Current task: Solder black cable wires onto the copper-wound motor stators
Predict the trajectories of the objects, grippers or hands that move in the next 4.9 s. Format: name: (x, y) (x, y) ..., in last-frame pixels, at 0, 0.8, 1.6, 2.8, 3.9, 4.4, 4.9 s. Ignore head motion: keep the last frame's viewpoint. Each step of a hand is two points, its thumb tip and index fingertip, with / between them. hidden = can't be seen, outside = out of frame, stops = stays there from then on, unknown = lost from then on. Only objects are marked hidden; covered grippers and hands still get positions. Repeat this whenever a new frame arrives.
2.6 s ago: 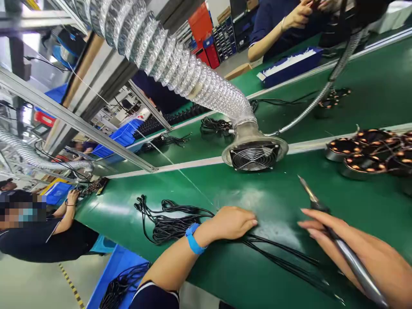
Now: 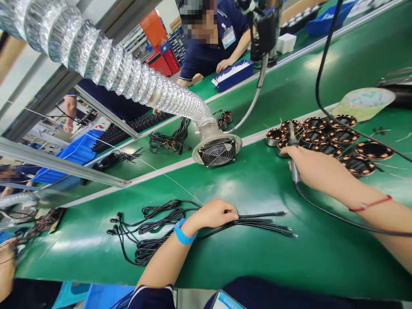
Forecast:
soldering iron: (294, 156) (278, 201) (276, 200) (283, 194) (297, 197) (292, 201) (301, 201)
copper-wound motor stator: (285, 148) (265, 201) (263, 200) (269, 194) (271, 190) stops
left hand: (235, 216)/(234, 220) (243, 195)/(244, 196) (251, 204)/(245, 209) (266, 210)/(266, 214) (256, 200)/(254, 202) (263, 201)/(259, 208) (254, 190)/(254, 192)
right hand: (293, 159)/(282, 154) (263, 206)/(257, 191) (260, 206)/(254, 190) (269, 201)/(260, 183) (271, 199)/(271, 180) (266, 201)/(266, 182) unknown

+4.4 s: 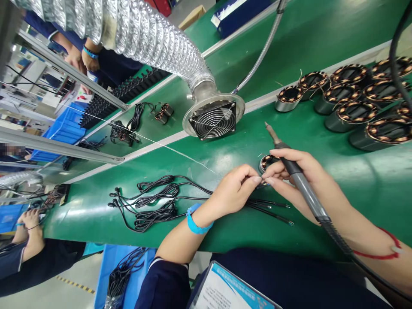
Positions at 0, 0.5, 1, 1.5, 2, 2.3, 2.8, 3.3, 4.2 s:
soldering iron: (298, 178) (310, 177) (323, 177) (319, 178) (322, 178) (322, 178) (320, 176) (323, 178) (312, 171)
left hand: (262, 177)/(256, 185) (253, 164)/(252, 167) (255, 161)/(253, 166) stops

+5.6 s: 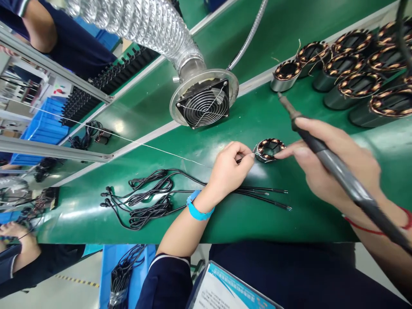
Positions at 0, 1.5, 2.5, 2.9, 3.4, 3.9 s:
soldering iron: (323, 154) (331, 184) (326, 158) (297, 151) (291, 153) (291, 156)
black cable: (159, 174) (172, 172) (173, 172) (169, 172) stops
left hand: (252, 155)/(249, 159) (250, 153)/(250, 158) (249, 151)/(250, 156) (250, 152)/(250, 157) (261, 154)/(262, 158) (249, 156)/(254, 161)
right hand: (285, 148)/(286, 121) (308, 182)/(306, 176) (291, 152)/(283, 130) (270, 154)/(270, 129) (267, 155)/(265, 132) (269, 161)/(262, 138)

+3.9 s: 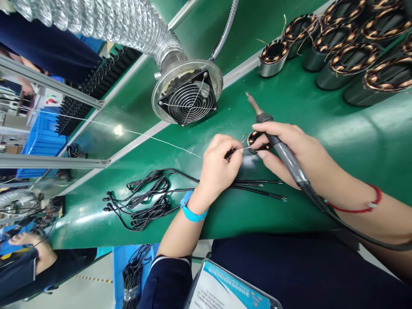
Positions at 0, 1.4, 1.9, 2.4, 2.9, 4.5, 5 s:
soldering iron: (279, 146) hidden (314, 178) (278, 141) (268, 140) (286, 131) (267, 156)
copper-wound motor stator: (259, 142) (261, 142) (261, 142) (258, 141) (254, 147) (198, 133) (197, 132)
left hand: (239, 149)/(243, 154) (239, 151)/(245, 156) (240, 150)/(244, 156) (242, 151)/(245, 155) (236, 144)/(231, 151) (182, 129)/(187, 133) (218, 139)/(227, 140)

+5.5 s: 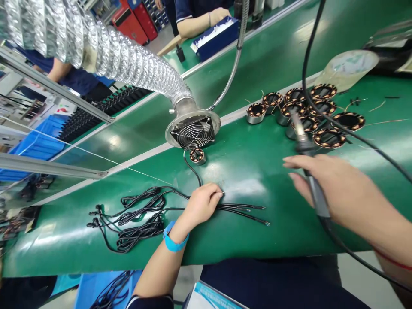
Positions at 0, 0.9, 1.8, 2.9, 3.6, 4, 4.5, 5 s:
soldering iron: (310, 172) (241, 181) (243, 183) (255, 173) (261, 180) (257, 178) (254, 184) (270, 188)
copper-wound motor stator: (288, 114) (233, 182) (234, 183) (241, 173) (235, 174) stops
left hand: (220, 193)/(218, 200) (208, 167)/(211, 167) (220, 180)/(215, 184) (234, 211)/(233, 208) (228, 190)/(226, 192) (225, 183)/(225, 200) (236, 191)/(232, 201) (224, 172)/(221, 176)
right hand: (291, 174)/(280, 165) (229, 190)/(225, 173) (232, 189)/(226, 175) (240, 179)/(235, 160) (237, 182)/(238, 165) (231, 184)/(236, 163) (231, 188)/(232, 171) (252, 182)/(252, 177)

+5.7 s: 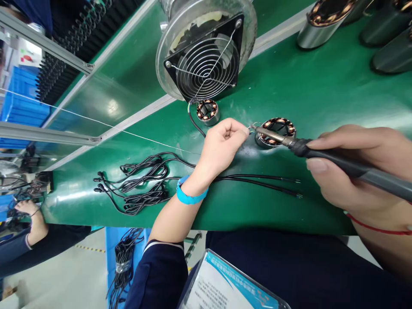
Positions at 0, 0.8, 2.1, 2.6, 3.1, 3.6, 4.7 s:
soldering iron: (338, 160) (329, 144) (339, 145) (303, 128) (300, 119) (292, 123) (355, 180)
black cable: (149, 176) (149, 176) (147, 177) (146, 177) (143, 179) (141, 182) (150, 179)
left hand: (248, 129)/(244, 137) (248, 128)/(244, 136) (247, 129)/(244, 137) (248, 129)/(245, 136) (246, 131)/(245, 137) (247, 133)/(243, 138) (250, 145)/(250, 150)
right hand: (300, 155)/(304, 151) (294, 140)/(291, 124) (297, 147)/(296, 134) (266, 135)/(268, 96) (265, 133)/(269, 98) (258, 135)/(265, 98) (317, 173)/(312, 163)

